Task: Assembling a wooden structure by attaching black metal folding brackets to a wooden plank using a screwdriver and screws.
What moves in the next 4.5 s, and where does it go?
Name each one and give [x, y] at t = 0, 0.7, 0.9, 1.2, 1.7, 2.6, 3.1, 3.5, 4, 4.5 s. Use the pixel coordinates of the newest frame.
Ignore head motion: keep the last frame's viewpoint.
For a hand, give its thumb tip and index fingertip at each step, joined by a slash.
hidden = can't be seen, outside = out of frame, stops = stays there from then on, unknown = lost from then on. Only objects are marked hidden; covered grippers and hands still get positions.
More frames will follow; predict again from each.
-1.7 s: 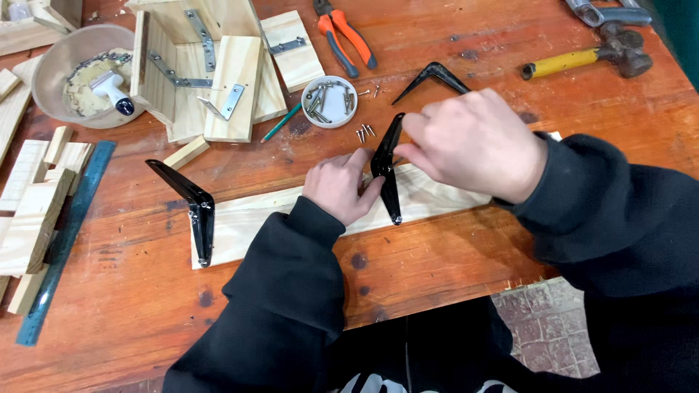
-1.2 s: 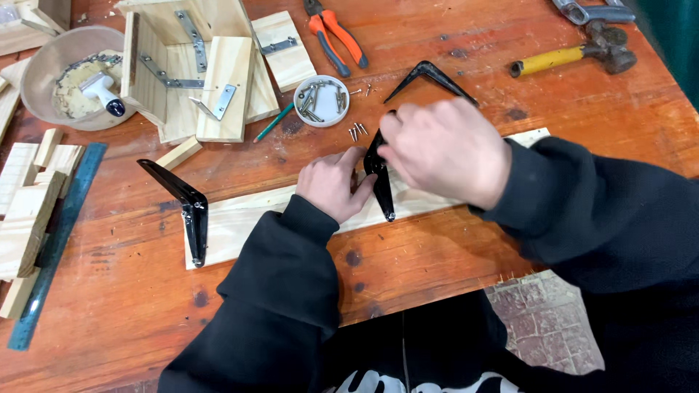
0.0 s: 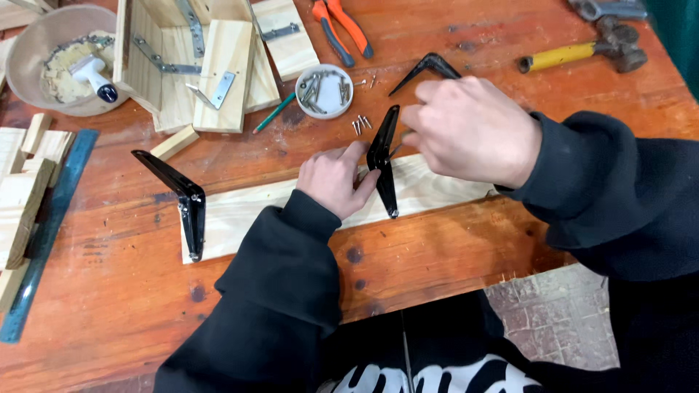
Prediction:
orange-handled screwdriver: [400, 148] [396, 150] [395, 150] [415, 145] [453, 157] [462, 158] [470, 159] stops
left hand: [376, 171]/[364, 148] [368, 164]/[356, 171] [368, 165]/[355, 174] [366, 163]/[360, 168] [370, 164]/[366, 153] [365, 163]/[361, 156] [367, 166]/[367, 152] stops
right hand: [409, 139]/[427, 129] [418, 144]/[413, 147] [403, 135]/[429, 134] [419, 137]/[431, 134] [458, 169]/[461, 153] [385, 118]/[385, 119] [391, 165]/[383, 165] [385, 165]/[381, 167] stops

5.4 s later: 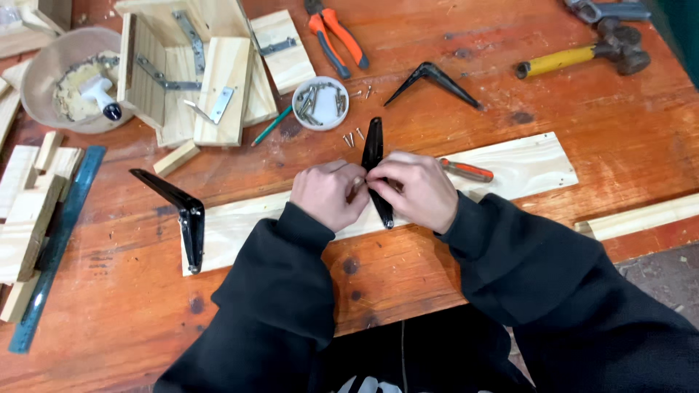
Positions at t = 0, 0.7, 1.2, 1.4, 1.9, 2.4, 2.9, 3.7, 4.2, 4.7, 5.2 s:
orange-handled screwdriver: [453, 167] [448, 167] [419, 163] [407, 161] [399, 152] [408, 149] [396, 144] [371, 161] [383, 155] [379, 156] [391, 160]
right hand: [377, 180]/[371, 178] [459, 177]/[457, 162] [429, 166]/[411, 146] [420, 163]/[403, 140] [405, 155]/[390, 136] [398, 149]/[404, 140] [373, 153]/[399, 139] [367, 162]/[364, 143] [378, 164]/[386, 143] [375, 155]/[394, 150] [379, 164]/[391, 165]

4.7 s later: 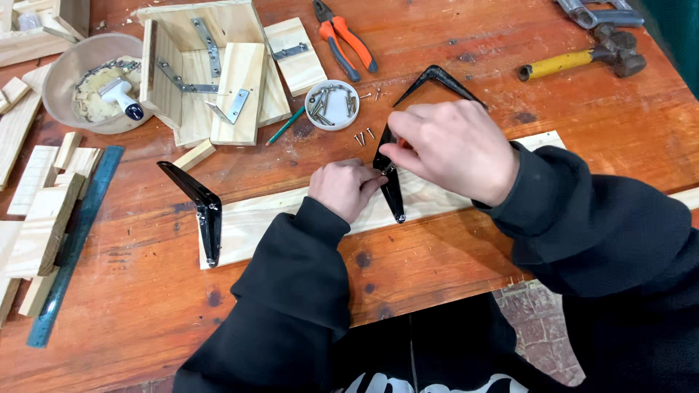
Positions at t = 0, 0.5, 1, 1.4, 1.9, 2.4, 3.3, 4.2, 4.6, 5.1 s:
orange-handled screwdriver: [401, 145] [416, 146] [408, 142] [406, 137] [404, 143] [402, 149] hidden hidden hidden [463, 130]
left hand: [380, 177]/[380, 176] [377, 179]/[380, 176] [380, 178]/[379, 177] [380, 178]/[378, 178] [374, 183]/[370, 172] [372, 185]/[369, 172] [375, 184]/[369, 173] [369, 182]/[370, 174] [365, 181]/[357, 178] [393, 241]/[369, 177]
right hand: [393, 147]/[411, 142] [397, 155]/[408, 157] [410, 151]/[411, 135] [397, 143]/[416, 122] [397, 142]/[416, 144] [411, 159]/[413, 134] [406, 149]/[412, 154] [404, 149]/[407, 157] [402, 161]/[417, 158] [467, 142]/[469, 132]

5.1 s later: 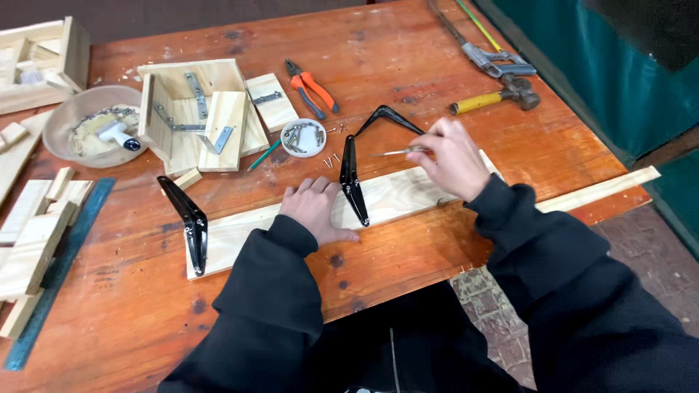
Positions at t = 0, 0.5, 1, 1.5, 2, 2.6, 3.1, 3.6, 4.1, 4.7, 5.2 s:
orange-handled screwdriver: [411, 150] [443, 153] [401, 233] [408, 228] [407, 239] stops
long wide wooden plank: [349, 212] [293, 230] [264, 233] stops
black metal bracket: [382, 111] [382, 111] [382, 111] [382, 111] [382, 111] [420, 156] [406, 168] stops
black metal bracket: [349, 179] [300, 197] [271, 195] stops
left hand: [361, 239]/[338, 189] [290, 255]/[288, 209] [326, 224]/[321, 204] [402, 225]/[392, 183] [391, 217]/[387, 175] [399, 220]/[392, 177] [407, 215]/[410, 198] stops
right hand: [412, 155]/[413, 148] [448, 158]/[449, 152] [411, 239]/[406, 228] [414, 231]/[410, 216] [431, 134]/[433, 132] [453, 111]/[448, 118] [416, 156]/[415, 146] [415, 159]/[409, 164] [417, 160]/[413, 161] [412, 164]/[410, 163] [411, 163]/[410, 166]

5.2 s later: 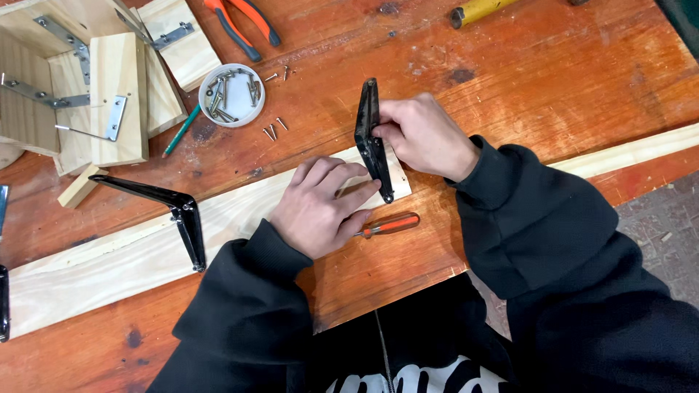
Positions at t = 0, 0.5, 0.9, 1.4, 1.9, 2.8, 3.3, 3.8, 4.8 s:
black metal bracket: [367, 140] [367, 139] [368, 139] [368, 139] [369, 138] [285, 152] [285, 152] [285, 152] [339, 167]
small silver screw: [282, 123] [282, 123] [282, 123] [282, 123] [282, 123] [282, 123] [319, 142] [378, 172] [383, 199]
left hand: [369, 210]/[373, 187] [368, 211]/[376, 187] [368, 210]/[376, 187] [370, 210]/[378, 187] [371, 211]/[377, 185] [298, 173]/[266, 161] [297, 174]/[267, 166] [379, 235]/[372, 202] [391, 245]/[378, 188]
right hand: [376, 129]/[375, 134] [378, 129]/[375, 130] [378, 129]/[373, 130] [380, 128]/[373, 128] [382, 133]/[377, 130] [298, 162]/[307, 163] [288, 129]/[294, 126] [391, 181]/[380, 176] [392, 202]/[391, 196]

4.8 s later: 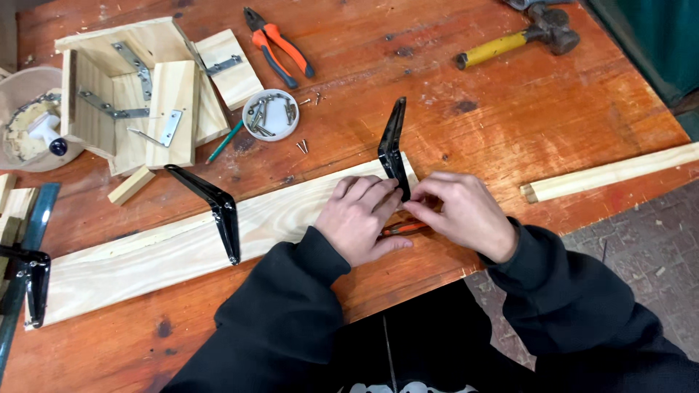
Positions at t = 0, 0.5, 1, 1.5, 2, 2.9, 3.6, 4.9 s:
orange-handled screwdriver: [402, 228] [402, 228] [402, 228] [415, 231] [469, 178] [435, 184] [427, 192] [421, 196]
black metal bracket: [389, 153] [391, 152] [395, 152] [397, 156] [402, 160] [394, 157] [391, 156] [386, 163]
left hand: [411, 244]/[399, 194] [409, 242]/[400, 193] [409, 243]/[399, 194] [407, 222]/[400, 190] [413, 204]/[410, 196] [409, 204]/[406, 197] [409, 204]/[407, 197] [404, 209]/[402, 192]
right hand: [411, 206]/[411, 201] [418, 202]/[410, 200] [413, 204]/[411, 202] [422, 240]/[422, 224] [487, 182]/[486, 154] [441, 166]/[483, 169] [437, 183]/[448, 180] [451, 186]/[448, 189]

